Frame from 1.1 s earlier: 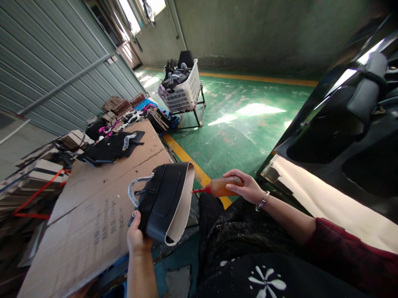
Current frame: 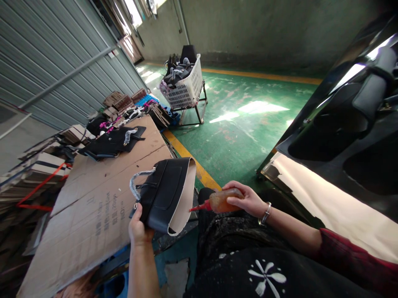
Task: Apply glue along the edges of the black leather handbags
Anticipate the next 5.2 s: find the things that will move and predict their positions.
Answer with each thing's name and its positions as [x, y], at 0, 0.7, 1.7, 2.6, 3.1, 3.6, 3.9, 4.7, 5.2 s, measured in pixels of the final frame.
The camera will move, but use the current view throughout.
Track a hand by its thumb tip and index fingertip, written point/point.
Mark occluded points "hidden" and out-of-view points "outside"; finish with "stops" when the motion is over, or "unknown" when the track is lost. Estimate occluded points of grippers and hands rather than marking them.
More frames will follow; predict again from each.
black leather handbag: [167, 196] [167, 197] [169, 195] [170, 196] [170, 195] [171, 195] [171, 195] [155, 182] [155, 186]
glue bottle with red nozzle: [221, 201] [224, 183] [226, 193] [227, 203] [226, 217] [226, 215] [225, 224] [233, 207] [228, 195]
right hand: [226, 200]/[224, 193] [226, 182]/[227, 177] [229, 191]/[229, 185] [229, 201]/[229, 195] [229, 214]/[226, 206] [229, 211]/[228, 204] [229, 219]/[227, 212] [240, 199]/[235, 198] [234, 190]/[231, 187]

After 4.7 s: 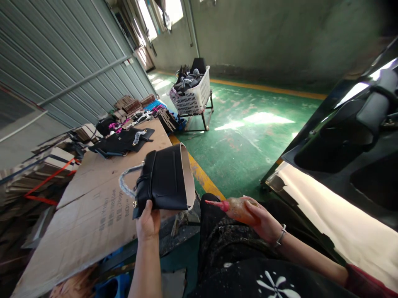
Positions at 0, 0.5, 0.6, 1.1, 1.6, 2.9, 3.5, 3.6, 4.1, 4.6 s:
black leather handbag: [164, 180] [162, 184] [161, 184] [164, 183] [165, 185] [171, 185] stops
glue bottle with red nozzle: [238, 210] [234, 198] [231, 199] [222, 194] [222, 194] [229, 208] [231, 211] [230, 207] [231, 205] [231, 210]
left hand: [151, 197]/[146, 189] [158, 208]/[150, 201] [157, 209]/[150, 202] [157, 209]/[152, 201] [158, 210]/[153, 202] [162, 211]/[157, 203] stops
right hand: [246, 202]/[240, 202] [240, 193]/[237, 191] [237, 194]/[234, 190] [224, 194]/[224, 188] [225, 194]/[225, 188] [233, 206]/[231, 200] [234, 207]/[232, 202] [233, 206]/[231, 200] [235, 203]/[233, 198] [236, 207]/[233, 202]

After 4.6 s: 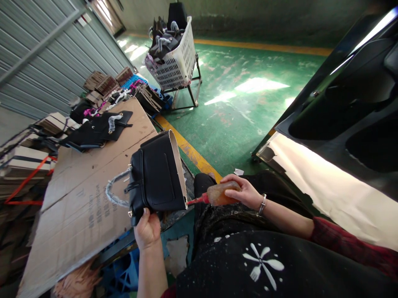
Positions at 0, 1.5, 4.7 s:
glue bottle with red nozzle: [220, 194] [195, 216] [260, 186]
left hand: [148, 204]/[140, 197] [148, 206]/[144, 201] [131, 195]/[132, 189]
right hand: [224, 191]/[222, 184] [200, 201]/[187, 194] [273, 177]/[252, 175]

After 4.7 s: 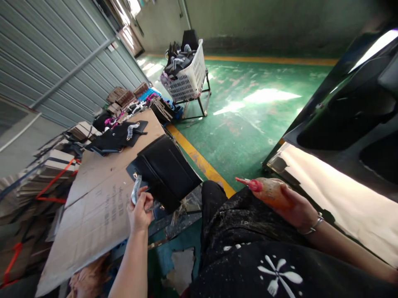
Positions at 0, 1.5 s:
black leather handbag: [165, 174] [148, 192]
glue bottle with red nozzle: [269, 193] [248, 176]
left hand: [147, 193]/[148, 188] [142, 210]/[142, 214]
right hand: [282, 184]/[260, 182] [258, 172]/[252, 168]

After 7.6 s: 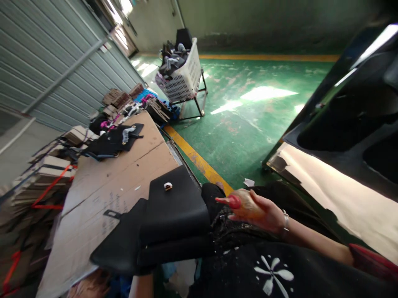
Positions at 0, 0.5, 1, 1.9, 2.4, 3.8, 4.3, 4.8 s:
glue bottle with red nozzle: [245, 205] [227, 209] [219, 204] [205, 220] [227, 193] [212, 178] [217, 195] [220, 192]
right hand: [249, 192]/[236, 195] [236, 191]/[218, 195] [227, 191]/[214, 191] [217, 206]/[203, 205] [233, 192]/[231, 183] [214, 181]/[212, 173] [222, 198]/[218, 188] [223, 195]/[220, 184]

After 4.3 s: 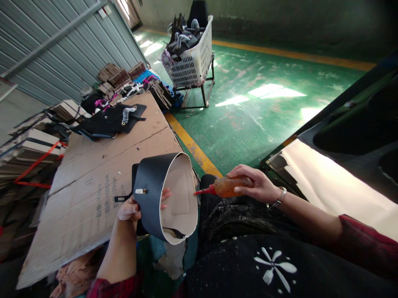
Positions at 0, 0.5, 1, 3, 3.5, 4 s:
black leather handbag: hidden [164, 197] [165, 194] hidden [170, 171] [170, 171]
glue bottle with red nozzle: [228, 186] [232, 183] [231, 198] [253, 192] [259, 184] [248, 172]
right hand: [234, 190]/[229, 179] [236, 187]/[231, 176] [238, 200]/[233, 190] [265, 187]/[256, 181] [266, 183]/[263, 174] [252, 174]/[248, 165]

